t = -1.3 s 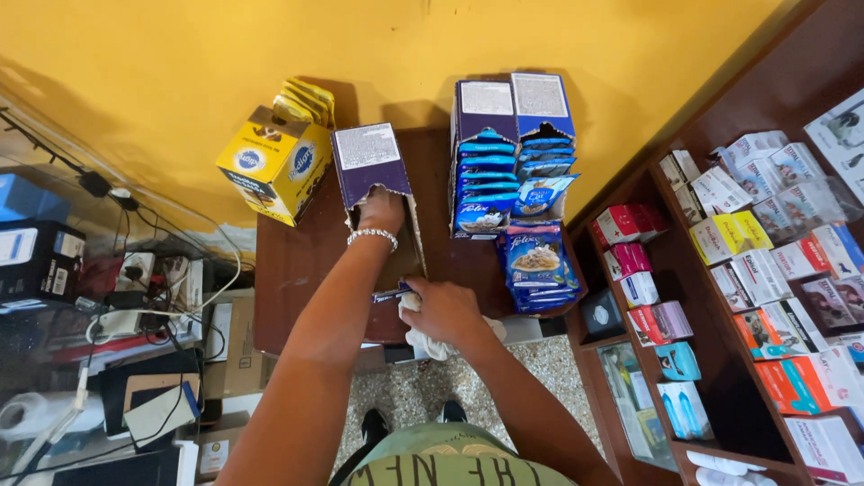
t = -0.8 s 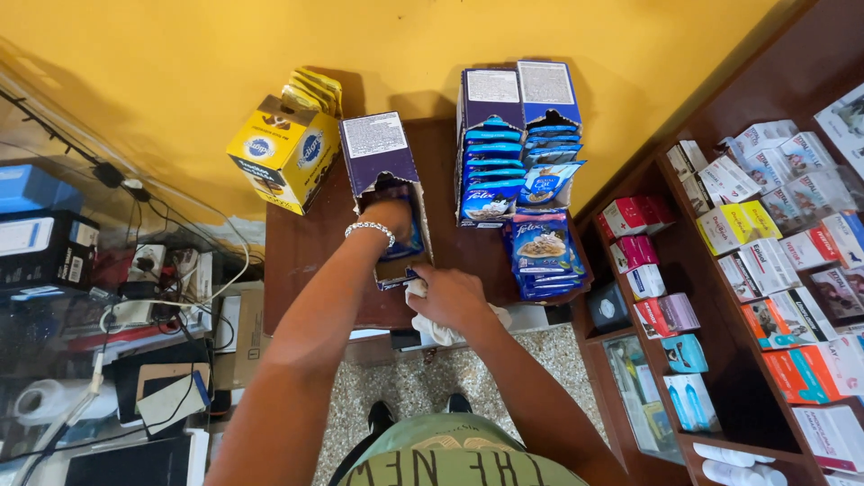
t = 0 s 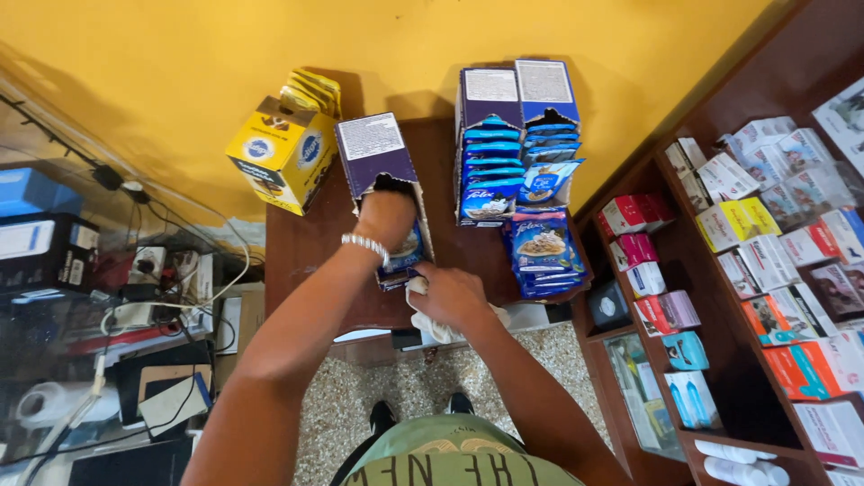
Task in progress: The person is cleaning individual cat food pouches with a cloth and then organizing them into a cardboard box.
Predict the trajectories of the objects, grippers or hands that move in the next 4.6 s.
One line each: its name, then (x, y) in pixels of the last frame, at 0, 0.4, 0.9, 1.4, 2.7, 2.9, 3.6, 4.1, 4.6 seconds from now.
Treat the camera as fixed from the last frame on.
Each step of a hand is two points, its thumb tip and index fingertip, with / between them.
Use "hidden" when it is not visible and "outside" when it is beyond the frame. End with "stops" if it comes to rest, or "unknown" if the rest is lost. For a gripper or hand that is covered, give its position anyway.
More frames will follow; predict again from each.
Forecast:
blue Felix cat food pouch with pink top: (404, 248) (405, 242) (402, 256) (384, 240) (450, 274) (437, 270) (461, 304) (477, 317) (499, 285)
off-white cleaning cloth: (435, 324) (433, 322) (459, 325) (450, 331) (466, 294) (462, 336) (492, 322) (496, 316) (533, 342)
left hand: (400, 213)/(398, 220) (387, 227)/(391, 226) (381, 211)/(381, 215) (391, 241)/(393, 225) (428, 265)/(442, 248) (409, 262)/(415, 239) (445, 291)/(431, 257) (449, 304)/(472, 264) (512, 262)/(493, 231)
right hand: (405, 293)/(416, 271) (404, 294)/(418, 273) (430, 297)/(426, 260) (428, 279)/(428, 266) (458, 299)/(459, 266) (453, 341)/(447, 318) (480, 298)/(480, 274) (482, 311)/(486, 288) (531, 338)/(522, 303)

